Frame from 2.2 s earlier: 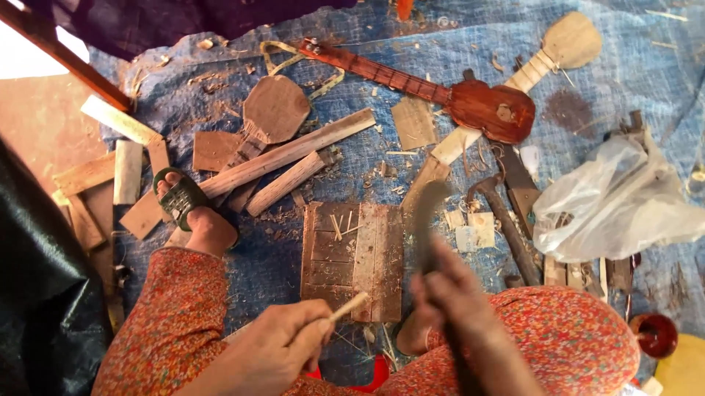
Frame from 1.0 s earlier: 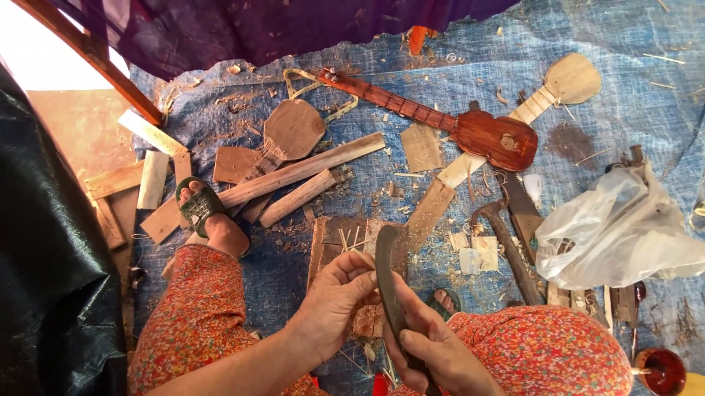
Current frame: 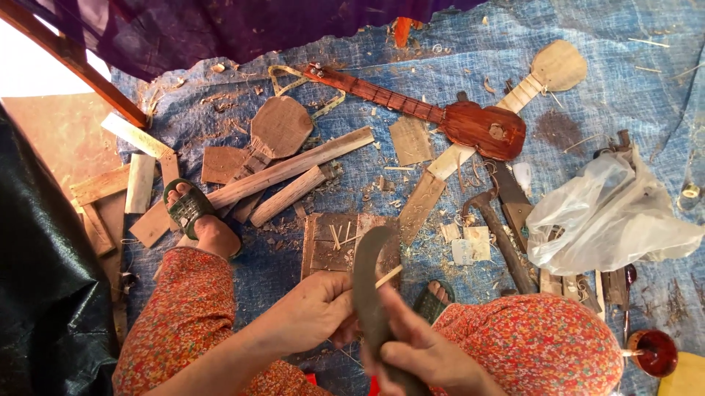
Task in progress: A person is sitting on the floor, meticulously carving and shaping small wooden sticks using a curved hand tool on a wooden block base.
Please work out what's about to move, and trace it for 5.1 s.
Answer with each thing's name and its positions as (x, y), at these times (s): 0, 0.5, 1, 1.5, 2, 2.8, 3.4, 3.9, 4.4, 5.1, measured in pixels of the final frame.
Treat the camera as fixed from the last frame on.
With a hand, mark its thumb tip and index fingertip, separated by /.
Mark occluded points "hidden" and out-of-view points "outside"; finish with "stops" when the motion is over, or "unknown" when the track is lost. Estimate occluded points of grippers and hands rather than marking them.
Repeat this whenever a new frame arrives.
curved billhook knife: (371, 308) (388, 302) (412, 282) (356, 320) (344, 328) (384, 307) (419, 288) (437, 279) (351, 329) (386, 308)
thin wooden stick: (384, 278) (364, 294) (366, 307) (369, 294) (361, 298) (359, 312) (351, 310) (352, 313) (371, 309) (355, 306)
left hand: (365, 293)/(356, 316) (354, 300)/(342, 322) (352, 319)/(332, 335) (340, 315)/(336, 336) (341, 322)/(347, 305) (357, 308)/(351, 331) (336, 324)/(328, 342) (336, 332)/(343, 343) (349, 327)/(347, 348) (341, 335)/(339, 358)
right hand: (386, 350)/(359, 284) (405, 319)/(390, 259) (413, 306)/(399, 257) (379, 351)/(362, 293) (370, 357)/(350, 305) (398, 344)/(375, 278) (420, 317)/(407, 260) (431, 300)/(428, 250) (372, 373)/(350, 304) (402, 349)/(386, 275)

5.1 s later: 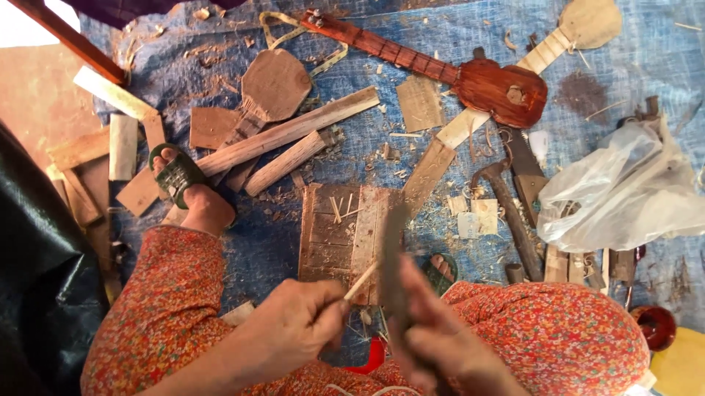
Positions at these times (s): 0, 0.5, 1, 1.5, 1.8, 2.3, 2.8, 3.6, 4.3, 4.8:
curved billhook knife: (393, 288) (423, 275) (411, 277) (415, 277) (345, 310) (344, 310) (363, 305) (345, 312) (345, 310) (342, 316)
thin wooden stick: (359, 284) (359, 292) (355, 293) (354, 293) (367, 286) (365, 286) (345, 299) (369, 290) (365, 289) (373, 297)
left hand: (344, 313)/(342, 337) (337, 313)/(328, 333) (336, 312)/(327, 340) (329, 318)/(325, 338) (340, 319)/(347, 309) (345, 315)/(342, 303) (339, 313)/(331, 313) (343, 322)/(346, 316) (335, 316)/(349, 336) (348, 313)/(348, 341)
right hand: (410, 333)/(393, 252) (431, 313)/(426, 247) (417, 315)/(402, 242) (417, 318)/(398, 242) (372, 354)/(343, 287) (368, 356)/(342, 288) (392, 356)/(371, 269) (377, 370)/(348, 284) (380, 356)/(341, 303) (379, 363)/(355, 290)

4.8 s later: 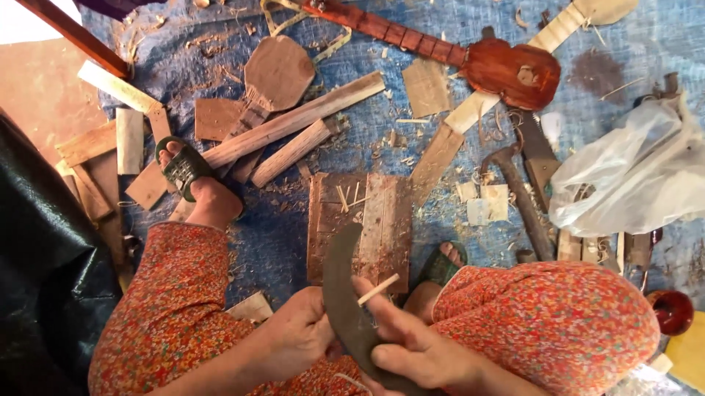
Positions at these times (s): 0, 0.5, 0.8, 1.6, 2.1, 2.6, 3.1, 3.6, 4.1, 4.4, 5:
curved billhook knife: (345, 310) (354, 305) (438, 248) (366, 300) (354, 302) (347, 299) (350, 302) (371, 281) (377, 278) (354, 302) (351, 295)
thin wooden stick: (374, 290) (376, 285) (365, 299) (377, 277) (372, 281) (364, 278) (370, 282) (356, 294) (355, 299) (375, 278) hidden
left hand: (350, 306)/(350, 335) (344, 300)/(349, 316) (345, 314)/(330, 336) (342, 310)/(340, 328) (340, 314)/(345, 325) (344, 310)/(335, 311) (348, 313)/(358, 298) (350, 303)/(338, 323) (347, 297)/(324, 330) (344, 308)/(363, 294) (335, 291)/(342, 276)
right hand: (382, 356)/(357, 283) (387, 354)/(367, 273) (433, 282)/(422, 232) (395, 345)/(379, 262) (386, 338)/(367, 278) (377, 329)/(349, 285) (376, 344)/(345, 286) (394, 320)/(369, 277) (397, 323)/(377, 258) (385, 351)/(358, 275) (387, 349)/(341, 295)

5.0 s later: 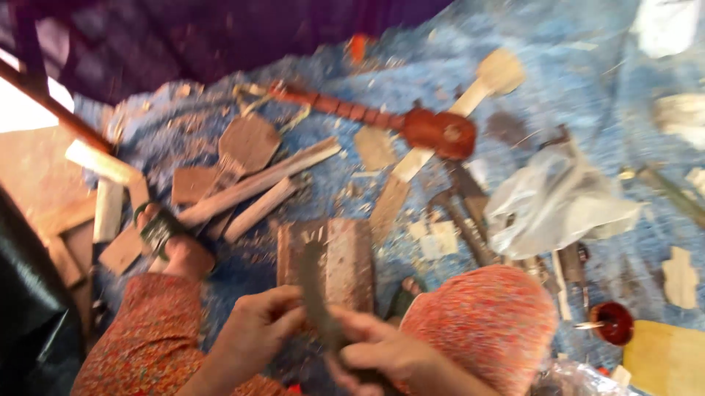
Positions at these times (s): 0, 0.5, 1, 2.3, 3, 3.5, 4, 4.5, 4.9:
curved billhook knife: (317, 310) (283, 273) (317, 173) (291, 253) (312, 292) (310, 300) (337, 295) (365, 265) (318, 296)
thin wooden stick: hidden hidden hidden hidden (325, 265) (318, 270) (306, 277) (320, 276) (324, 271)
left hand: (304, 313)/(312, 300) (266, 266)/(286, 257) (300, 181)/(312, 158) unknown
right hand: (348, 356)/(309, 313) (297, 302)/(267, 264) (336, 192)/(307, 144) (322, 270)/(307, 248) (327, 304)/(314, 280) (319, 316)/(315, 271) (349, 312)/(351, 260) (362, 284)/(358, 263) (328, 316)/(321, 272)

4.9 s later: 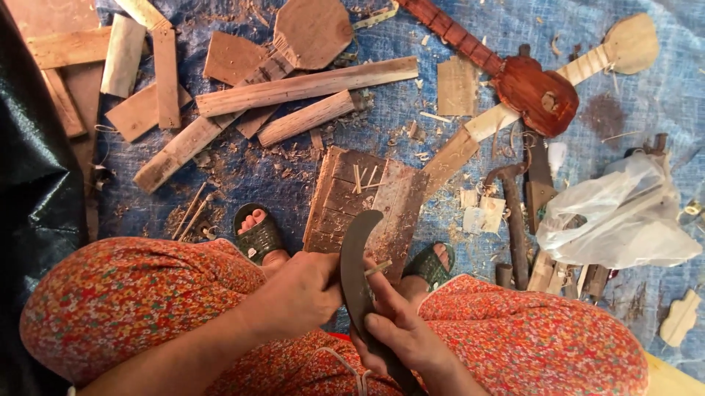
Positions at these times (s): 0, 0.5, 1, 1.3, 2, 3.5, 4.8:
curved billhook knife: (356, 288) (371, 284) (365, 285) (380, 288) (366, 292) (438, 265) (347, 300)
thin wooden stick: (374, 270) (387, 269) (379, 267) (360, 269) (379, 267) (355, 278) (371, 280)
left hand: (352, 278)/(369, 280) (358, 276)/(365, 294) (354, 275)/(365, 284) (349, 274)/(358, 286) (349, 282)/(359, 284) (335, 291)/(325, 306) (352, 279)/(372, 287)
right hand: (367, 319)/(361, 258) (385, 312)/(373, 264) (386, 303)/(378, 259) (386, 319)/(387, 253) (377, 329)/(379, 263) (431, 274)/(421, 233) (364, 338)/(355, 269)

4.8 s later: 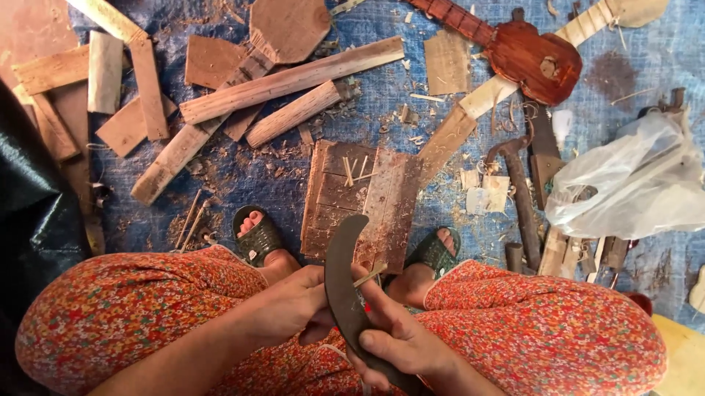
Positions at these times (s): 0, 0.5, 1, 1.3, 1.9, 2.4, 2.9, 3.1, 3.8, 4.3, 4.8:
curved billhook knife: (345, 299) (396, 275) (374, 284) (419, 246) (386, 263) (355, 277) (358, 275) (405, 258) (345, 280) (390, 269) (415, 266)
thin wooden stick: (367, 277) (358, 276) (356, 275) (362, 265) (359, 266) (371, 259) (373, 261) (353, 267) (364, 257) (348, 259) (355, 263)
left hand: (346, 278)/(370, 283) (343, 290)/(339, 305) (344, 287)/(345, 303) (341, 277)/(339, 289) (347, 278)/(363, 272) (343, 280)/(353, 291) (341, 281)/(353, 289) (335, 281)/(347, 281) (339, 277)/(352, 257) (331, 268)/(336, 251) (334, 277)/(347, 270)
right hand: (364, 336)/(351, 267) (407, 311)/(397, 274) (387, 319)/(387, 251) (412, 264)/(411, 225) (389, 285)/(379, 240) (370, 301)/(352, 260) (371, 304)/(351, 257) (401, 284)/(395, 226) (358, 310)/(345, 249) (398, 301)/(393, 236) (418, 289)/(403, 229)

